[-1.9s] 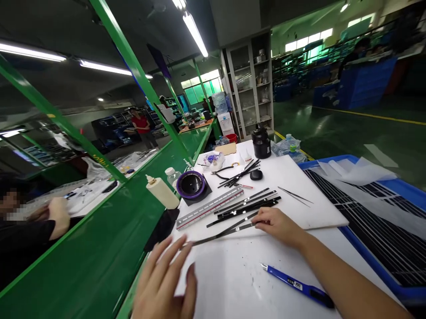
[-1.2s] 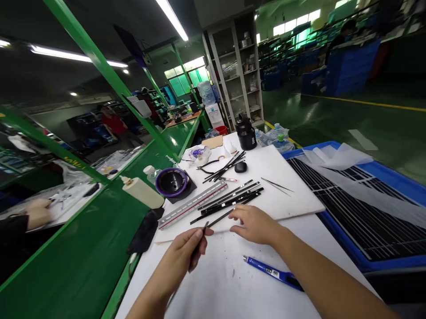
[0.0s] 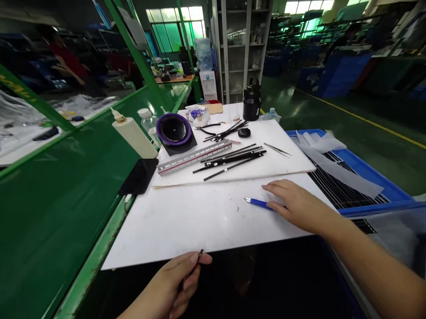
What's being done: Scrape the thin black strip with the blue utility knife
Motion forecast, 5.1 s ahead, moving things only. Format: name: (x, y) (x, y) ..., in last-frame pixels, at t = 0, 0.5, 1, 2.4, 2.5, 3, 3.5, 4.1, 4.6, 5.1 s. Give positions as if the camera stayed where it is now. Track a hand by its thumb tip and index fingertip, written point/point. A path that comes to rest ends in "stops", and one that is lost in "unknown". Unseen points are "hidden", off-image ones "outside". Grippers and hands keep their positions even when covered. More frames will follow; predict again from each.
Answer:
thin black strip: (190, 273) (196, 280) (209, 280) (203, 307) (203, 308) (203, 307) (201, 311) (201, 308) (202, 304) (202, 303)
blue utility knife: (270, 206) (250, 251) (256, 269) (273, 286) (271, 289) (269, 293) (254, 280) (244, 265) (245, 262) (245, 261)
left hand: (198, 250)/(210, 262) (203, 255)/(208, 272) (216, 251)/(222, 270) (216, 252)/(220, 264) (217, 252)/(221, 264) (216, 251)/(225, 262) (214, 251)/(220, 262) (217, 250)/(217, 267) stops
right hand: (269, 199)/(262, 188) (238, 250)/(230, 232) (254, 273)/(237, 242) (269, 290)/(253, 253) (265, 282)/(253, 258) (262, 274)/(252, 271) (255, 280)/(234, 256) (240, 265)/(222, 247) (242, 263)/(222, 248) (243, 262)/(220, 248)

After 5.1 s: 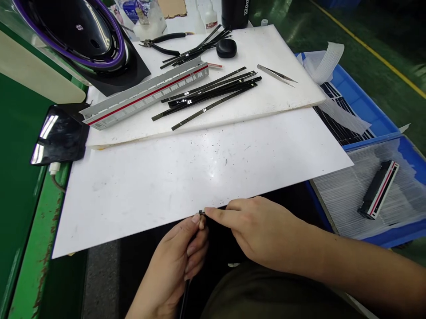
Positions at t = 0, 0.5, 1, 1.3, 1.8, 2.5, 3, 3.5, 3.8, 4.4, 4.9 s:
blue utility knife: (235, 215) (235, 214) (235, 213) (236, 213) (236, 215) (238, 217) (260, 239) (252, 243) (241, 228) (244, 224) (238, 221)
right hand: (233, 222)/(204, 212) (232, 223)/(204, 209) (232, 222)/(205, 208) (234, 222)/(207, 211) (234, 225)/(208, 210) (232, 229)/(208, 210) (251, 236)/(234, 208) (254, 248)/(233, 214) (244, 237)/(222, 201) (245, 232)/(240, 237) (240, 227)/(239, 233)

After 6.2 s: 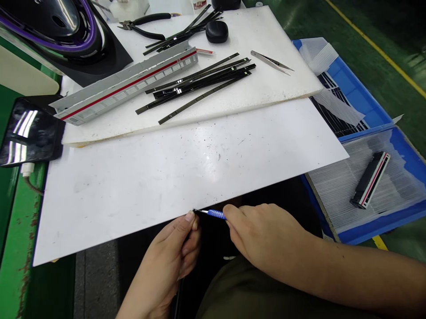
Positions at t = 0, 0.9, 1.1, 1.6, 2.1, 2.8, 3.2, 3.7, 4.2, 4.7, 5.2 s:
thin black strip: (180, 275) (179, 274) (179, 275) (178, 274) (179, 275) (178, 276) (178, 274) (178, 279) (175, 282) (180, 278) (180, 276)

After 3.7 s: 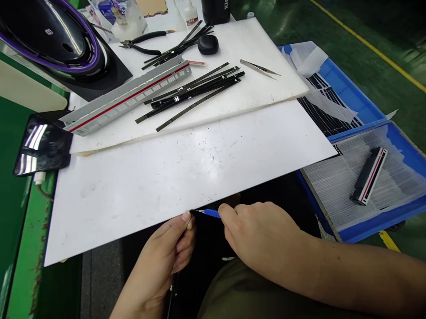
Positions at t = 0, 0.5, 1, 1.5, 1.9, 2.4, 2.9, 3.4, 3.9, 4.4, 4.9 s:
blue utility knife: (226, 216) (226, 215) (225, 215) (226, 216) (224, 216) (228, 216) (223, 217) (241, 209) (239, 213) (222, 215) (220, 215)
left hand: (194, 211)/(189, 233) (193, 212)/(188, 232) (193, 211)/(191, 231) (193, 211)/(190, 230) (193, 211)/(191, 231) (191, 211)/(189, 230) (192, 211)/(189, 231) (183, 224)/(191, 235) (186, 226)/(188, 232) (187, 212)/(189, 234) (188, 211)/(190, 235)
right hand: (234, 222)/(233, 227) (231, 218)/(233, 224) (228, 221)/(231, 226) (229, 221)/(231, 227) (230, 221)/(231, 227) (230, 220)/(231, 224) (228, 222)/(229, 227) (236, 214)/(236, 216) (236, 217)/(226, 202) (221, 221)/(217, 216) (224, 219)/(217, 216)

